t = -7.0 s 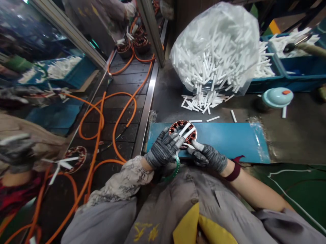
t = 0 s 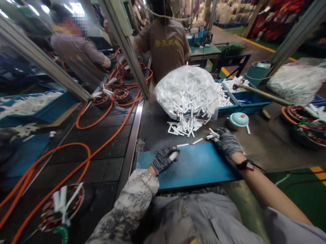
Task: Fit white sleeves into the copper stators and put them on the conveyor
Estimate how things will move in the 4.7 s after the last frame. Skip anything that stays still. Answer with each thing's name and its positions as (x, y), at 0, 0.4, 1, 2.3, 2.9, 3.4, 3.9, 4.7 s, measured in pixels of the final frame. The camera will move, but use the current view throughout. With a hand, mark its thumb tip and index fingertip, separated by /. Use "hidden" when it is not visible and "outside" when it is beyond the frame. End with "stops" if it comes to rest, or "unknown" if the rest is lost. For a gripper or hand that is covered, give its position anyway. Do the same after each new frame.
copper stator with orange cable: (121, 96) (121, 96) (121, 96) (115, 103) (128, 122) (144, 146) (149, 157) (168, 160)
left hand: (177, 153)/(180, 152) (154, 141)/(154, 135) (137, 116)/(129, 110) (120, 114)/(114, 105) unknown
right hand: (212, 138)/(212, 132) (223, 144)/(222, 136) (211, 167)/(207, 161) unknown

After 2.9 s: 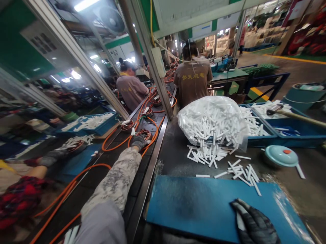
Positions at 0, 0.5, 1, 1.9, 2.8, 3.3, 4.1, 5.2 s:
copper stator with orange cable: (152, 142) (163, 170) (167, 183) (186, 191) (186, 192) (189, 193) (187, 194) (191, 201)
right hand: (239, 216)/(233, 201) (239, 216)/(234, 203) (192, 202)/(184, 194) (198, 188)/(188, 178) (192, 188)/(188, 185) (203, 187)/(200, 171) (190, 199)/(182, 188) (212, 206)/(209, 201)

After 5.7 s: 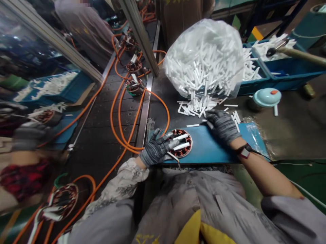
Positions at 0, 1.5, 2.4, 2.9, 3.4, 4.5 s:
copper stator with orange cable: (180, 144) (180, 135) (179, 136) (179, 137) (179, 136) (115, 144)
white sleeve: hidden (219, 117) (187, 148) (188, 150) (194, 151) hidden
left hand: (175, 156)/(180, 142) (177, 146)/(183, 141) (177, 147)/(183, 145) (179, 148)/(184, 146) (185, 150)/(186, 141) (127, 143)/(121, 134)
right hand: (206, 121)/(205, 118) (218, 114)/(221, 114) (194, 150)/(189, 147) (188, 147)/(184, 156) (215, 139)/(205, 140) (212, 148)/(208, 145)

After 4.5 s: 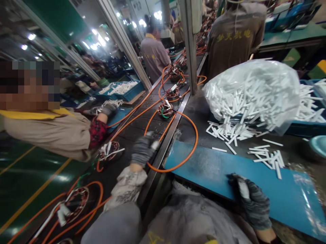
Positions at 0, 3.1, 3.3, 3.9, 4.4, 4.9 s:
copper stator with orange cable: (150, 142) (111, 180) stops
copper stator with orange cable: (166, 110) (163, 119) (176, 134) (194, 160) (195, 163) (202, 164)
left hand: (156, 144)/(153, 135) (173, 123)/(169, 121) (179, 146)/(176, 133) (186, 145)/(187, 139) (206, 145)/(204, 139) (205, 153)/(200, 151)
right hand: (238, 183)/(233, 177) (230, 178)/(224, 173) (231, 177)/(225, 173) (209, 151)/(204, 142) (211, 150)/(202, 146) (218, 160)/(208, 154)

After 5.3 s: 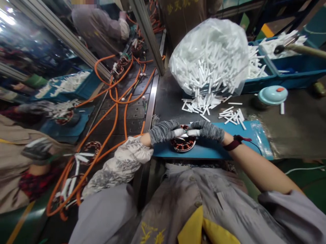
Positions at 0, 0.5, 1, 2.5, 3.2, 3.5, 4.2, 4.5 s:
copper stator with orange cable: (183, 139) (183, 139) (182, 139) (184, 140) (175, 135) (180, 134) (183, 131) (182, 132)
white sleeve: hidden hidden hidden hidden hidden hidden (219, 123) (208, 131)
left hand: (182, 131)/(179, 133) (186, 134)/(179, 137) (187, 132)/(188, 131) (195, 135)/(195, 125) (169, 138)/(171, 130) (179, 149)/(182, 137) (183, 141)/(186, 136) (183, 140)/(186, 136)
right hand: (186, 135)/(184, 135) (186, 134)/(182, 132) (194, 137)/(188, 130) (197, 137)/(196, 132) (176, 130)/(181, 133) (193, 136)/(194, 146) (218, 124)/(216, 122) (207, 131)/(205, 129)

